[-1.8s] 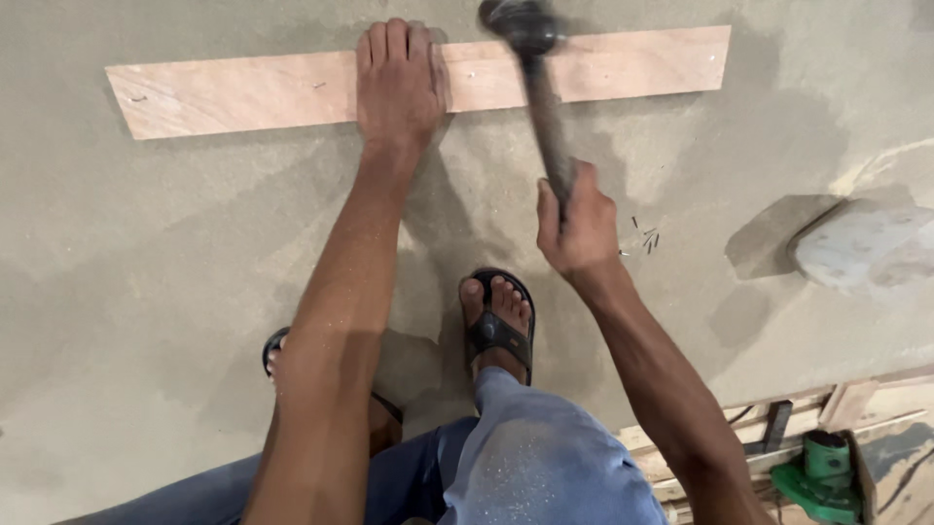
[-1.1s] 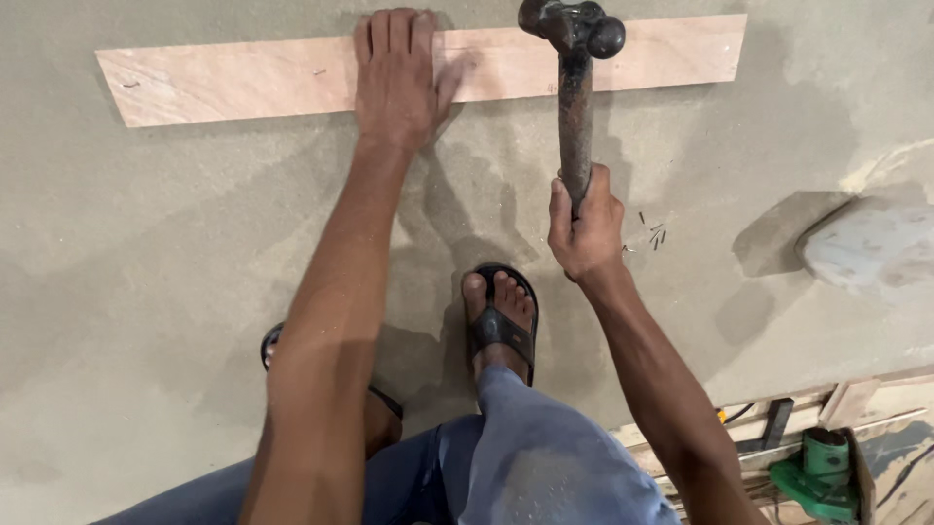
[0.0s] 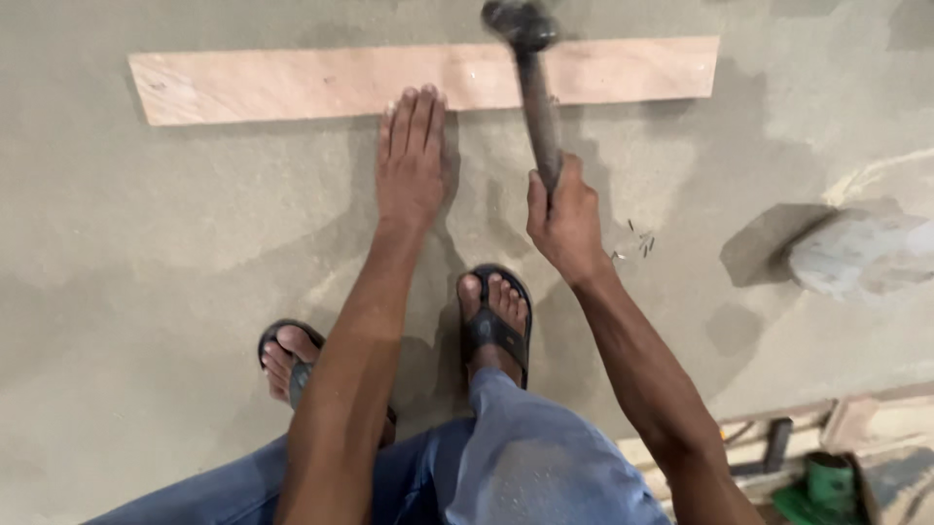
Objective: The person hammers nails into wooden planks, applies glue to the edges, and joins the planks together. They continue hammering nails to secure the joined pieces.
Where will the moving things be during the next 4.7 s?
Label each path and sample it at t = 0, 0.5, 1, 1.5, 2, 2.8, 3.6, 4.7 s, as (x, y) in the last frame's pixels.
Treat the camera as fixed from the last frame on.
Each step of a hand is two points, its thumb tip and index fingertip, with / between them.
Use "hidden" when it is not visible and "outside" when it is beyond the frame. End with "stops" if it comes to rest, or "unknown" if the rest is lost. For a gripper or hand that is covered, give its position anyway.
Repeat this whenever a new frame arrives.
ball-peen hammer: (540, 124) (598, 169) (532, 139) (586, 155) (592, 173) (564, 170) (613, 171) (564, 153)
long layered plywood strip: (433, 77) (433, 77) (433, 77) (499, 97) (560, 79) (582, 71) stops
left hand: (439, 144)/(435, 94) (436, 145)/(438, 92) (413, 122)/(381, 53) (397, 149)/(372, 88) (472, 120)/(457, 54) (475, 109)/(437, 43) (471, 117)/(443, 52) (454, 115)/(441, 62)
right hand: (534, 180)/(553, 162) (548, 200)/(561, 185) (531, 178)/(545, 168) (563, 198)/(564, 198) (569, 211)/(567, 208) (552, 209)/(556, 208) (575, 211)/(587, 200) (545, 194)/(564, 178)

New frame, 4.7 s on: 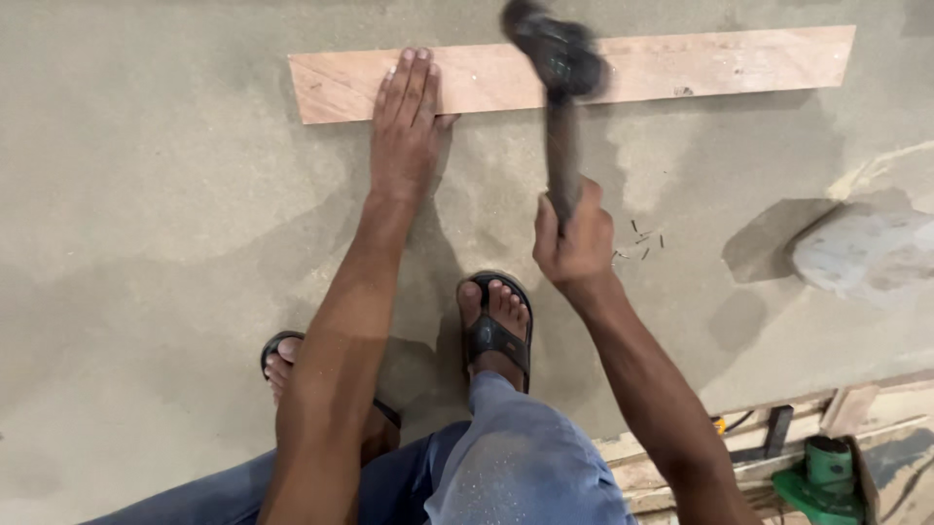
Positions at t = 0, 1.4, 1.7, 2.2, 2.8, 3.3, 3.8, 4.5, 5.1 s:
ball-peen hammer: (562, 157) (639, 148) (469, 139) (431, 167) (422, 187) (413, 183) (386, 174) (387, 154) (413, 170)
left hand: (450, 116)/(435, 64) (298, 99)/(284, 23) (341, 122)/(318, 33) (338, 139)/(328, 94) (339, 138)/(316, 71) (341, 145)/(327, 59) (338, 132)/(316, 36) (334, 129)/(313, 35) (360, 169)/(333, 109)
right hand: (543, 199)/(563, 183) (626, 163)/(660, 153) (470, 166)/(479, 169) (432, 196)/(438, 201) (429, 213)/(439, 207) (421, 210)/(432, 203) (402, 214)/(419, 201) (405, 198)/(421, 180) (415, 211)/(432, 193)

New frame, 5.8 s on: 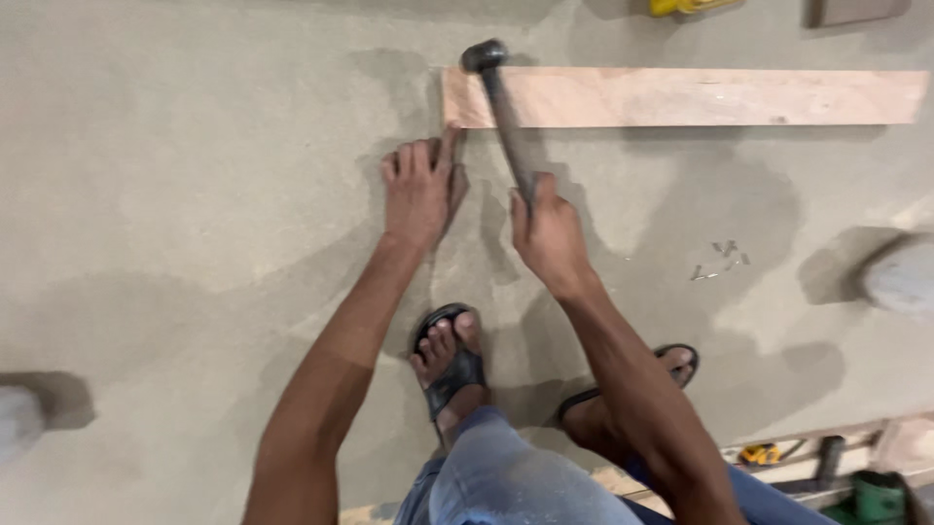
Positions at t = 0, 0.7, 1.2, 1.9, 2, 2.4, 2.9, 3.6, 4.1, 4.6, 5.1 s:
ball-peen hammer: (514, 153) (544, 245) (534, 250) (534, 250) (534, 250) (534, 250) (534, 250) (534, 250) (562, 256) (566, 187) (554, 208)
long layered plywood strip: (689, 96) (684, 94) (690, 95) (694, 96) (694, 95) (689, 95) (688, 97) (705, 101) (703, 97) (699, 110) (700, 112)
left hand: (458, 176)/(451, 125) (465, 110)/(433, 79) (467, 105)/(454, 100) (461, 138)/(441, 119) (466, 130)/(439, 102) (470, 146)/(442, 113) (462, 135)/(460, 79) (464, 107)/(456, 77) (459, 85)/(466, 84) (463, 101)/(470, 89) (464, 102)/(471, 88)
right hand: (514, 203)/(535, 189) (542, 254)/(542, 262) (583, 140)/(589, 77) (587, 149)/(582, 84) (587, 151)/(582, 84) (578, 152)/(577, 88) (550, 136)/(576, 89) (580, 113)/(608, 73) (534, 228)/(543, 203) (550, 188)/(567, 129) (534, 202)/(552, 155)

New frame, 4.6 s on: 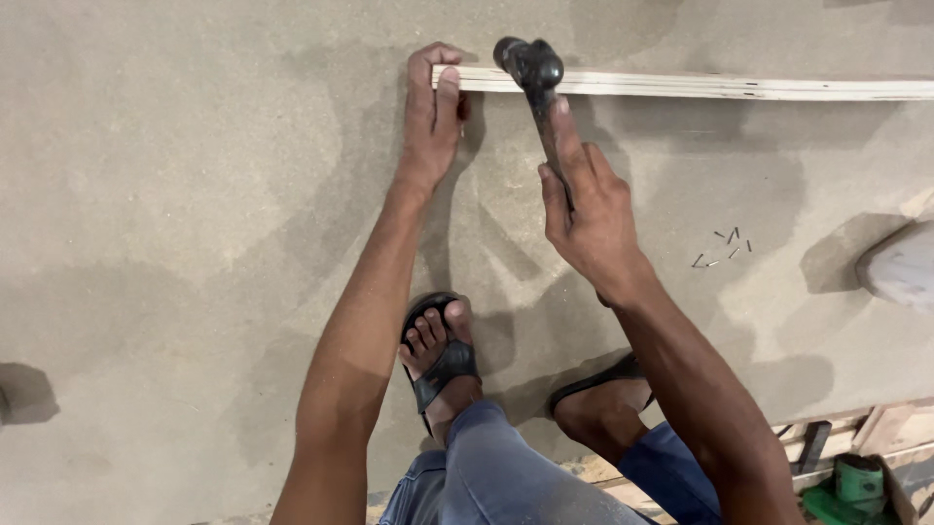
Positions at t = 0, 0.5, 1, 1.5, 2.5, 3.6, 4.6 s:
ball-peen hammer: (563, 172) (550, 196) (562, 199) (568, 190) (635, 278) (623, 286) (682, 287)
long layered plywood strip: (708, 86) (708, 88) (705, 88) (722, 92) (683, 116) (557, 118) (518, 120)
left hand: (450, 71)/(458, 58) (451, 72)/(458, 57) (449, 70)/(456, 56) (449, 70)/(455, 51) (598, 159)/(633, 97) (561, 113)/(546, 107) (670, 133)/(750, 117)
right hand: (545, 172)/(565, 105) (527, 187)/(548, 136) (534, 182)/(563, 133) (543, 178)/(572, 115) (626, 260)/(689, 255) (610, 145)/(665, 94) (694, 247)/(687, 237)

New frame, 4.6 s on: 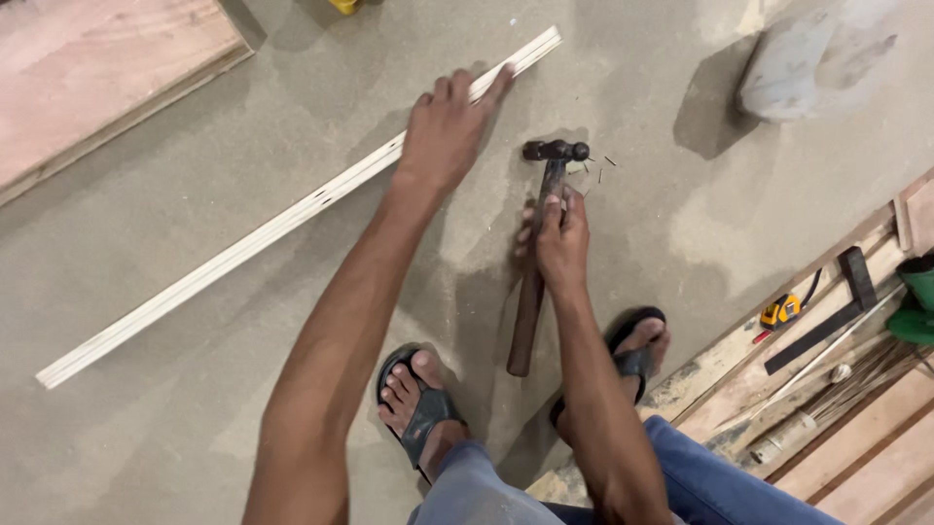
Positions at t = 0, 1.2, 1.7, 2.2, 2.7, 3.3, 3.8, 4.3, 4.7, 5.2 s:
ball-peen hammer: (537, 251) (596, 175) (530, 163) (520, 135) (635, 111) stops
long layered plywood strip: (321, 198) (309, 229) (273, 233) (270, 236) (280, 228) (314, 293) (323, 293) (321, 294) (313, 288) (313, 286)
left hand: (462, 117)/(509, 64) (449, 154)/(477, 101) (432, 162)/(428, 107) (436, 160)/(434, 107) (324, 232)/(271, 180) (340, 285)/(313, 256) (378, 310)/(330, 279) (336, 324)/(286, 294) (326, 315)/(277, 285) (326, 315)/(279, 285)
right hand: (551, 197)/(545, 190) (579, 170)/(627, 123) (520, 165)/(545, 106) (515, 134)/(528, 79) (574, 96)/(613, 24) (435, 240)/(391, 184) (406, 304)/(375, 257) (421, 276)/(400, 207) (386, 276)/(371, 205) (430, 235)/(417, 168)

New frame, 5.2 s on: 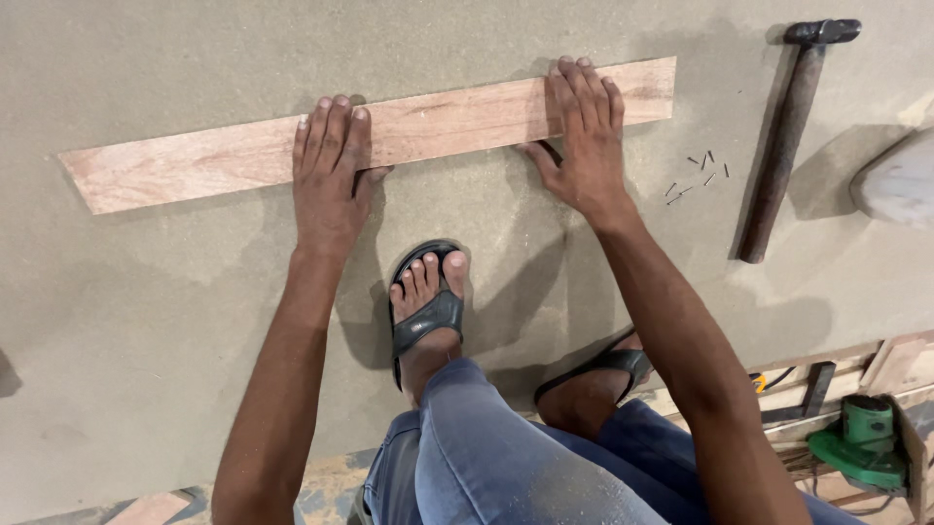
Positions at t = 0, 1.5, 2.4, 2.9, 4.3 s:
long layered plywood strip: (391, 131) (376, 132) (205, 99) stops
left hand: (384, 169)/(362, 109) (446, 160)/(418, 95) (463, 6)/outside outside outside
right hand: (519, 149)/(557, 72) (532, 49)/(524, 45) outside outside outside

